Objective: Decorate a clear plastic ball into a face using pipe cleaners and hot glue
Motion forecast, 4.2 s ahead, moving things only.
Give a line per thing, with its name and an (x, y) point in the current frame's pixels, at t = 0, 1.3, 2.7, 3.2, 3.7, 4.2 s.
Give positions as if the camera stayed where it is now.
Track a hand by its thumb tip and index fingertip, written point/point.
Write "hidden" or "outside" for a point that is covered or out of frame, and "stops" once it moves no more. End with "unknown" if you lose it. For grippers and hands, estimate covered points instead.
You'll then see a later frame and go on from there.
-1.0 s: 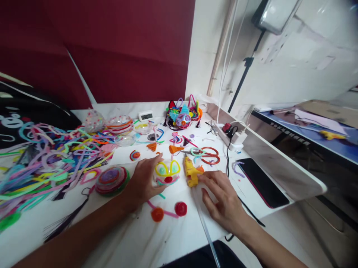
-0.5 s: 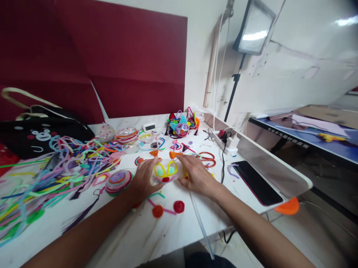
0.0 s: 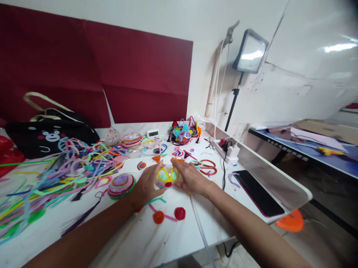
left hand: (165, 185)/(162, 162) (155, 170)/(156, 160) (158, 171)/(161, 176) (158, 172)/(162, 174) (159, 172)/(162, 175) (154, 165)/(154, 165)
right hand: (176, 185)/(171, 161) (174, 187)/(170, 163) (176, 188)/(172, 163) (175, 188)/(172, 164) (170, 191)/(168, 166) (171, 188)/(169, 166)

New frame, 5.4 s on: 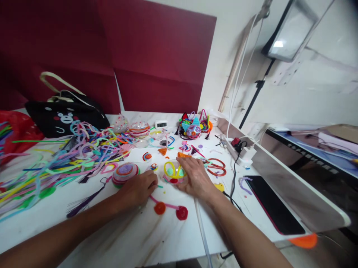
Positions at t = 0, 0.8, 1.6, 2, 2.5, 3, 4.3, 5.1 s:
clear plastic ball with pipe cleaner face: (173, 173) (173, 172) (173, 175) (172, 175) (172, 177) (174, 177) (174, 177) (173, 180)
short teal pipe cleaner: (159, 187) (154, 182) (147, 172) (150, 173) (155, 166) hidden hidden hidden
left hand: (156, 184)/(155, 188) (155, 184)/(159, 182) (150, 179)/(155, 182) (152, 180)/(155, 180) (152, 172)/(158, 170) (166, 166)/(170, 167) (166, 170)/(172, 170) (166, 171)/(173, 173)
right hand: (176, 185)/(176, 159) (176, 184)/(176, 159) (177, 187)/(175, 161) (177, 188)/(174, 162) (175, 189)/(175, 163) (175, 189)/(176, 162) (176, 188)/(174, 162) (174, 193)/(174, 164)

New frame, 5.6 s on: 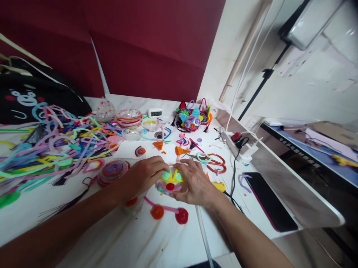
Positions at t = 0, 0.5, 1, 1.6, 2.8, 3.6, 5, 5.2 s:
short teal pipe cleaner: hidden hidden (167, 171) (164, 175) (164, 170) (141, 173) (152, 159) (152, 159)
left hand: (165, 170)/(169, 173) (165, 169)/(169, 172) (164, 170)/(169, 171) (160, 170)/(163, 172) (156, 172)/(162, 166) (150, 156)/(154, 159) (168, 142)/(168, 146) (176, 138)/(177, 140)
right hand: (172, 197)/(173, 168) (170, 189)/(169, 168) (170, 188)/(168, 173) (170, 189)/(169, 176) (166, 191)/(168, 171) (165, 213)/(164, 211) (164, 209)/(174, 213) (165, 208)/(174, 210)

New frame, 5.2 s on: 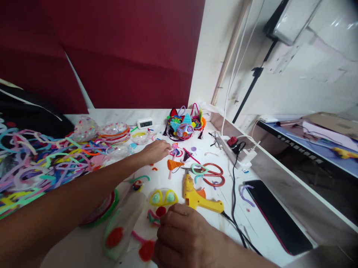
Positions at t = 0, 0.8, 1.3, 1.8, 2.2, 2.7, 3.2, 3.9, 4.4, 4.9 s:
pink and purple pipe cleaner triangle: (175, 152) (173, 152) (169, 152) (158, 151) hidden hidden hidden hidden hidden hidden
left hand: (168, 151)/(170, 153) (169, 154)/(168, 156) (165, 155)/(164, 157) (158, 155)/(155, 158) (98, 146)/(101, 147) (88, 171)/(93, 171) (90, 167)/(90, 169) (92, 172)/(90, 175) (77, 165)/(78, 172) (74, 165)/(70, 178)
right hand: (151, 255)/(164, 254) (153, 257)/(167, 256) (155, 257)/(169, 258) (154, 259)/(166, 261) (153, 259)/(164, 266) (154, 260)/outside stops

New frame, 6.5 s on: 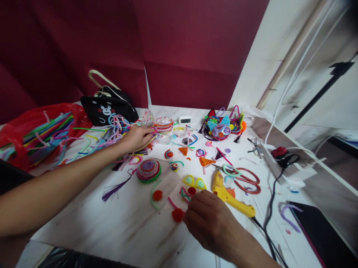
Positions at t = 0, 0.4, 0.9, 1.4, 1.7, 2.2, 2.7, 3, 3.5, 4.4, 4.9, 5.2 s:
short pink pipe cleaner: hidden (158, 138) (160, 148) hidden hidden hidden hidden (158, 150) stops
left hand: (152, 135)/(156, 135) (158, 141)/(158, 144) (159, 148)/(160, 148) (170, 153)/(168, 151) (169, 156)/(168, 154) (172, 153)/(171, 149) (173, 152)/(172, 149) (153, 138)/(155, 139) (135, 140)/(133, 135) unknown

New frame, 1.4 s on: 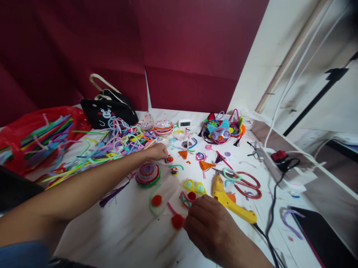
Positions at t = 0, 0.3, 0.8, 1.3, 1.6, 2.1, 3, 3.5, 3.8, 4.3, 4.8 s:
light blue pipe cleaner triangle: hidden hidden hidden hidden hidden hidden hidden (138, 139) (140, 138) (146, 136) (158, 151)
left hand: (169, 157)/(168, 155) (169, 159)/(167, 157) (172, 156)/(171, 153) (172, 156)/(172, 152) (153, 141)/(155, 143) (134, 143)/(133, 138) unknown

